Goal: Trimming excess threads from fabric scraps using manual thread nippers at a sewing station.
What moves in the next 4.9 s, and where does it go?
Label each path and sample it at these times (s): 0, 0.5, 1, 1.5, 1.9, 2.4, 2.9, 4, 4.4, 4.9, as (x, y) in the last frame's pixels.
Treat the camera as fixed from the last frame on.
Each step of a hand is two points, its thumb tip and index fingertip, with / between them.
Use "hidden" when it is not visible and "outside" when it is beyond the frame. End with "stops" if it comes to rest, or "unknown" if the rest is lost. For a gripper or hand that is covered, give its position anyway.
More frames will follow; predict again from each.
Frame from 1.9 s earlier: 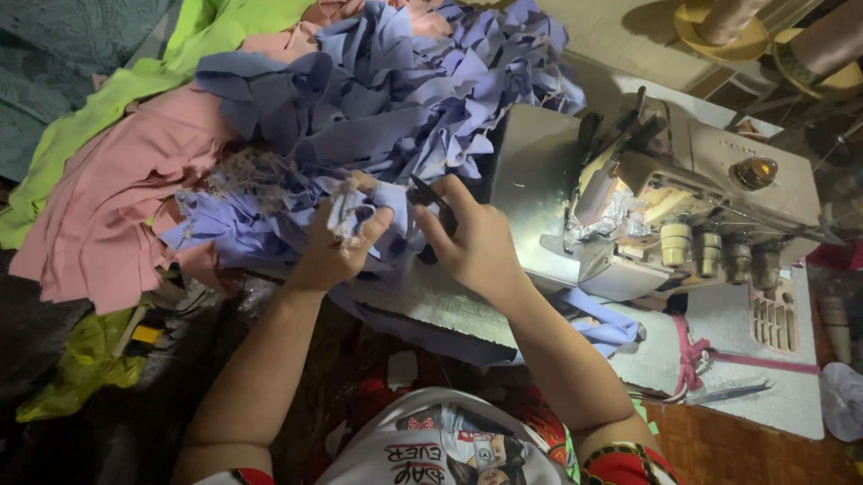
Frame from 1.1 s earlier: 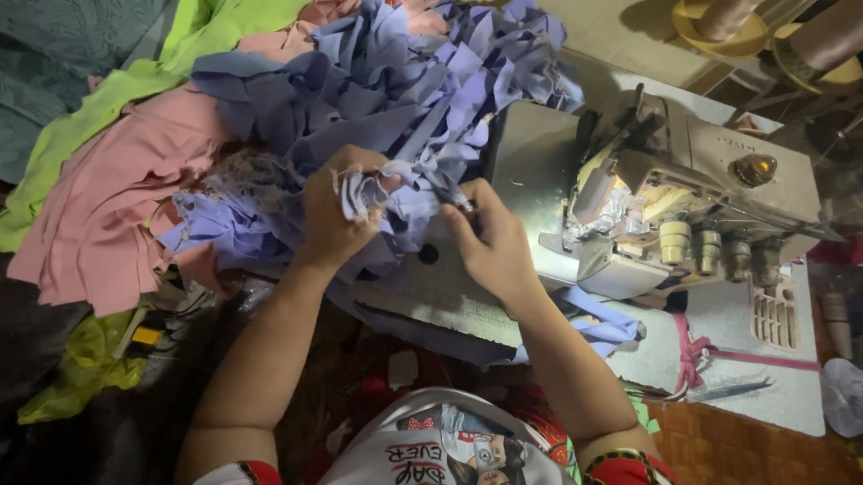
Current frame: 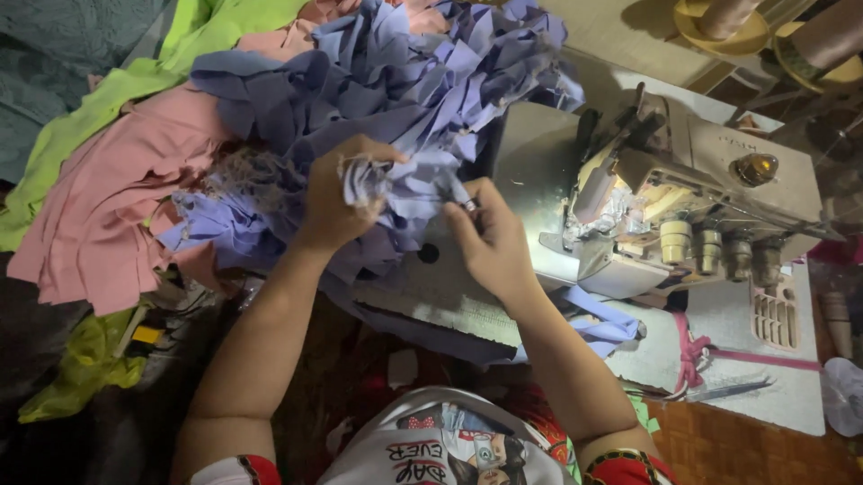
black thread nippers: (461, 199) (439, 196) (453, 202) (447, 198) (453, 209) (475, 196) (440, 208) (461, 198) (451, 220) (463, 221)
bundle of lavender fabric strips: (369, 185) (361, 211) (386, 184) (345, 210) (402, 198) (359, 203) (360, 225) (369, 218) (420, 207) (365, 223)
left hand: (405, 179)/(412, 164) (416, 208)/(390, 200) (429, 181)/(416, 174) (394, 197)/(385, 186) (450, 210)/(426, 176) (409, 188)/(412, 185) (412, 215)/(401, 218) (409, 211)/(401, 204) (450, 207)/(451, 192) (410, 204)/(405, 207)
right hand: (449, 207)/(451, 210) (421, 208)/(432, 196) (440, 197)/(434, 189) (431, 204)/(447, 211) (435, 214)/(451, 205) (466, 203)/(472, 206) (424, 212)/(435, 207) (449, 205)/(457, 202) (441, 234)/(448, 220) (445, 231)/(460, 228)

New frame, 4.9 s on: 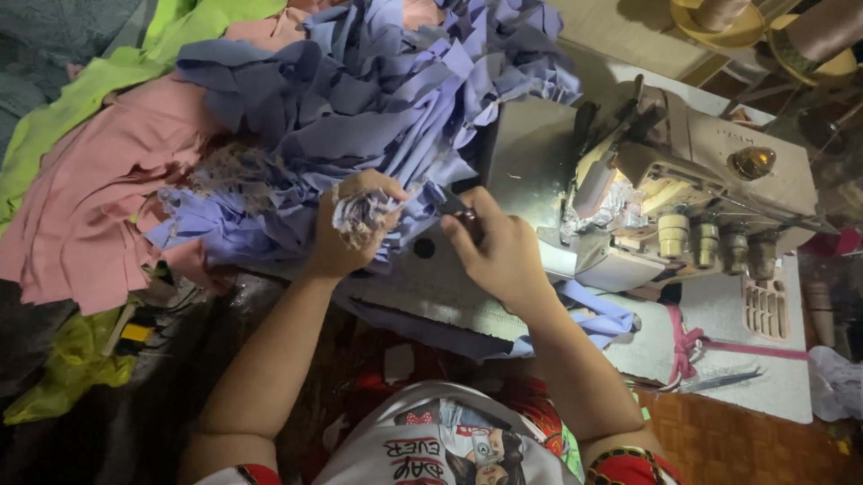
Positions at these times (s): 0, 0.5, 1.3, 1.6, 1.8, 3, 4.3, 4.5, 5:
black thread nippers: (461, 213) (456, 212) (441, 205) (455, 199) (461, 185) (440, 185) (439, 193) (443, 188) (484, 160)
bundle of lavender fabric strips: (361, 216) (412, 200) (358, 234) (418, 190) (412, 167) (379, 173) (349, 203) (390, 179) (419, 101)
left hand: (407, 195)/(402, 198) (454, 220)/(441, 190) (411, 226)/(394, 215) (441, 200)/(446, 168) (436, 151)/(426, 138) (409, 180)/(412, 169) (391, 196)/(385, 195) (421, 195)/(414, 170) (444, 96)/(437, 102)
right hand: (444, 223)/(459, 220) (447, 223)/(456, 211) (424, 215)/(433, 209) (440, 205)/(453, 201) (450, 189)/(457, 185) (418, 190)/(430, 186) (423, 203)/(432, 193) (427, 197)/(438, 189) (470, 167)/(482, 178)

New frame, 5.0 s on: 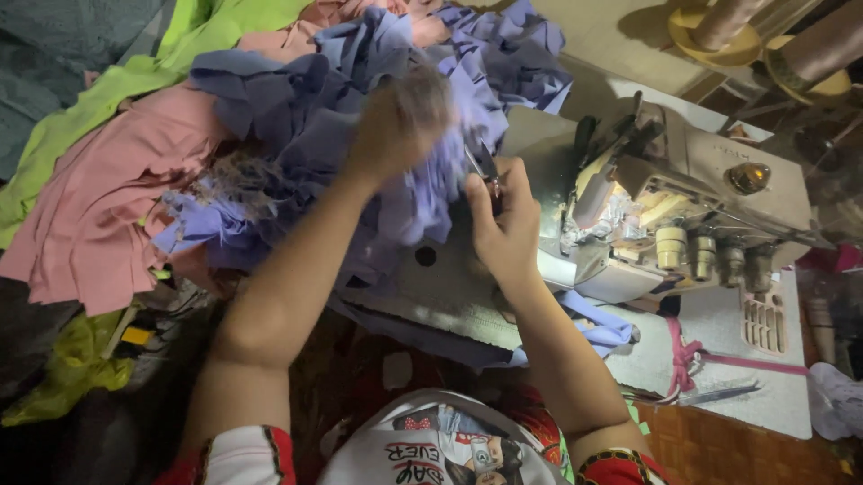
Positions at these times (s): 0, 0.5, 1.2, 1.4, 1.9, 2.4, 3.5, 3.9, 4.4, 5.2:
black thread nippers: (487, 174) (485, 213) (417, 204) (427, 198) (438, 186) (465, 172) (477, 16) outside (400, 206) (389, 196)
bundle of lavender fabric strips: (425, 115) (257, 160) (300, 223) (303, 220) (345, 201) (393, 154) (180, 230) (205, 207) (239, 208) (292, 212)
heap of chained lavender fabric strips: (431, 84) (400, 81) (406, 105) (406, 105) (406, 105) (406, 105) (398, 93) (376, 107) (381, 99) (381, 99)
left hand: (449, 111)/(442, 116) (332, 175)/(310, 157) (350, 204)/(325, 208) (346, 200)/(324, 204) (378, 204)/(370, 186) (418, 155)/(412, 145) (217, 212)/(206, 200) (264, 181)/(248, 170) (299, 187)/(255, 185) (351, 197)/(321, 197)
right hand: (473, 180)/(485, 190) (472, 215)/(478, 220) (403, 212)/(415, 203) (406, 205)/(419, 194) (417, 195)/(433, 184) (451, 163)/(452, 170) outside (437, 1)/outside (374, 216)/(391, 202) (381, 203)/(391, 195)

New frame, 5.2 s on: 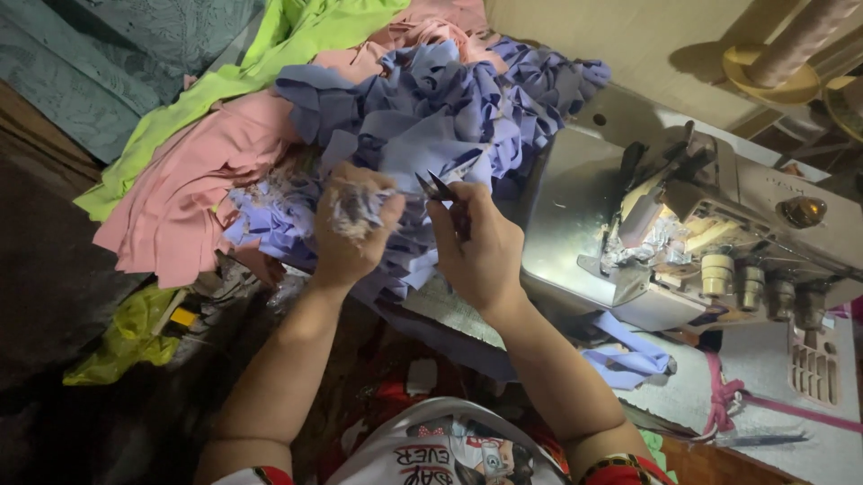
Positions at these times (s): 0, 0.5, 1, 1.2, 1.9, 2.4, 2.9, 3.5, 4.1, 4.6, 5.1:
black thread nippers: (446, 199) (446, 198) (464, 196) (469, 195) (480, 205) (472, 197) (485, 182) (514, 178) (535, 174) (503, 197) (531, 197)
bundle of lavender fabric strips: (356, 207) (398, 202) (374, 208) (383, 210) (386, 209) (400, 216) (460, 180) (438, 171) (436, 275) stops
bundle of lavender fabric strips: hidden hidden hidden hidden hidden hidden hidden hidden (476, 153) (447, 196) (455, 158)
left hand: (409, 199)/(383, 196) (435, 193)/(420, 198) (424, 190)/(400, 195) (433, 195)/(416, 203) (426, 192)/(416, 181) (429, 203)/(427, 194) (484, 192)/(477, 165) (445, 173)/(440, 156) (478, 165)/(473, 167) (468, 223)/(467, 182) (477, 153)/(470, 154)
right hand: (438, 205)/(448, 198) (443, 203)/(442, 200) (456, 207)/(465, 202) (460, 207)/(469, 201) (467, 213)/(477, 208) (458, 203)/(469, 196) (474, 190)/(486, 183) (502, 183)/(510, 187) (518, 176)/(521, 177) (485, 204)/(495, 192) (520, 193)/(517, 195)

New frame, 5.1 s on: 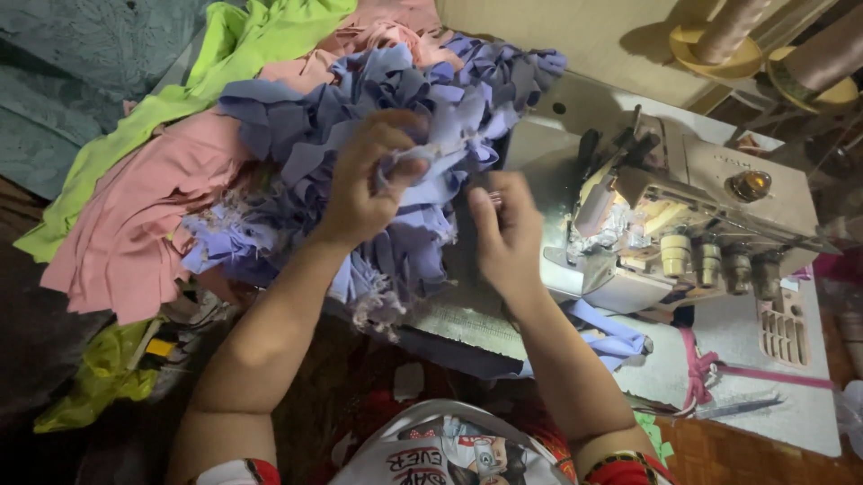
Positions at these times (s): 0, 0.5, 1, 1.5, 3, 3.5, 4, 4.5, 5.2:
black thread nippers: (488, 195) (455, 192) (459, 166) (459, 186) (480, 159) (497, 151) (475, 210) (455, 206) (474, 183)
bundle of lavender fabric strips: (405, 164) (401, 197) (426, 163) (388, 180) (438, 145) (425, 84) (366, 223) (375, 233) (445, 181)
heap of chained lavender fabric strips: (413, 104) (413, 104) (413, 104) (413, 104) (413, 104) (434, 107) (414, 115) stops
left hand: (426, 157)/(420, 158) (426, 190)/(423, 180) (451, 172)/(437, 143) (429, 172)/(425, 171) (454, 169)/(447, 145) (432, 69)/(443, 86) (403, 206)/(403, 211) (416, 222)/(420, 222) (464, 191)/(468, 155)
right hand: (477, 193)/(474, 195) (440, 200)/(453, 194) (463, 186)/(464, 188) (444, 190)/(459, 195) (462, 164)/(475, 164) (487, 155)/(494, 166) (461, 217)/(468, 217) (439, 214)/(452, 209) (477, 190)/(475, 193)

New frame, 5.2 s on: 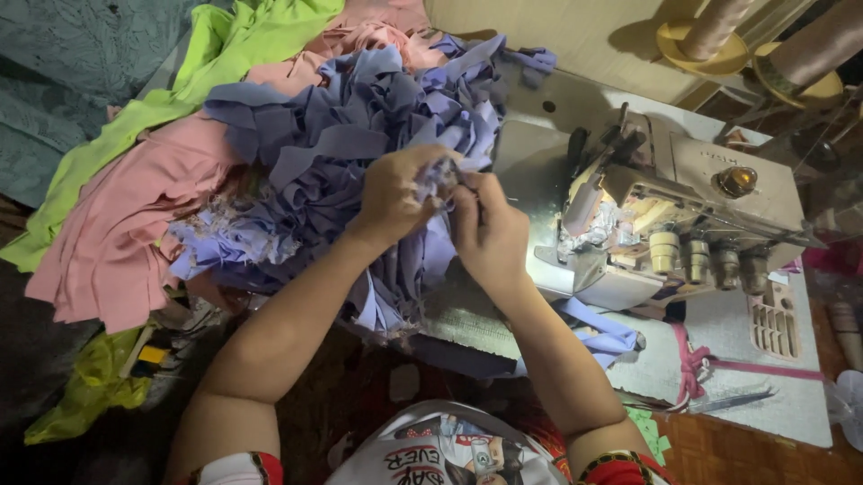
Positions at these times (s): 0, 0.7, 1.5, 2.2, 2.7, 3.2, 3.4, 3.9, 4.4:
black thread nippers: (462, 183) (473, 202) (450, 218) (457, 200) (473, 208) (470, 186) (468, 184) (482, 200) (468, 190)
bundle of lavender fabric strips: (434, 182) (366, 207) (371, 234) (418, 194) (379, 201) (406, 205) (429, 183) (381, 189) (402, 189)
left hand: (454, 191)/(456, 155) (409, 215)/(405, 189) (407, 216)/(417, 222) (445, 212)/(441, 166) (403, 183)/(411, 164) (428, 196)/(412, 178) (451, 187)/(450, 148) (446, 192)/(445, 166) (453, 195)/(454, 170)
right hand: (466, 190)/(464, 193) (435, 206)/(465, 199) (436, 224)/(449, 220) (445, 206)/(455, 203) (453, 211)/(462, 212) (450, 190)/(465, 191) (452, 191)/(468, 189) (466, 205)/(477, 206) (448, 193)/(462, 192)

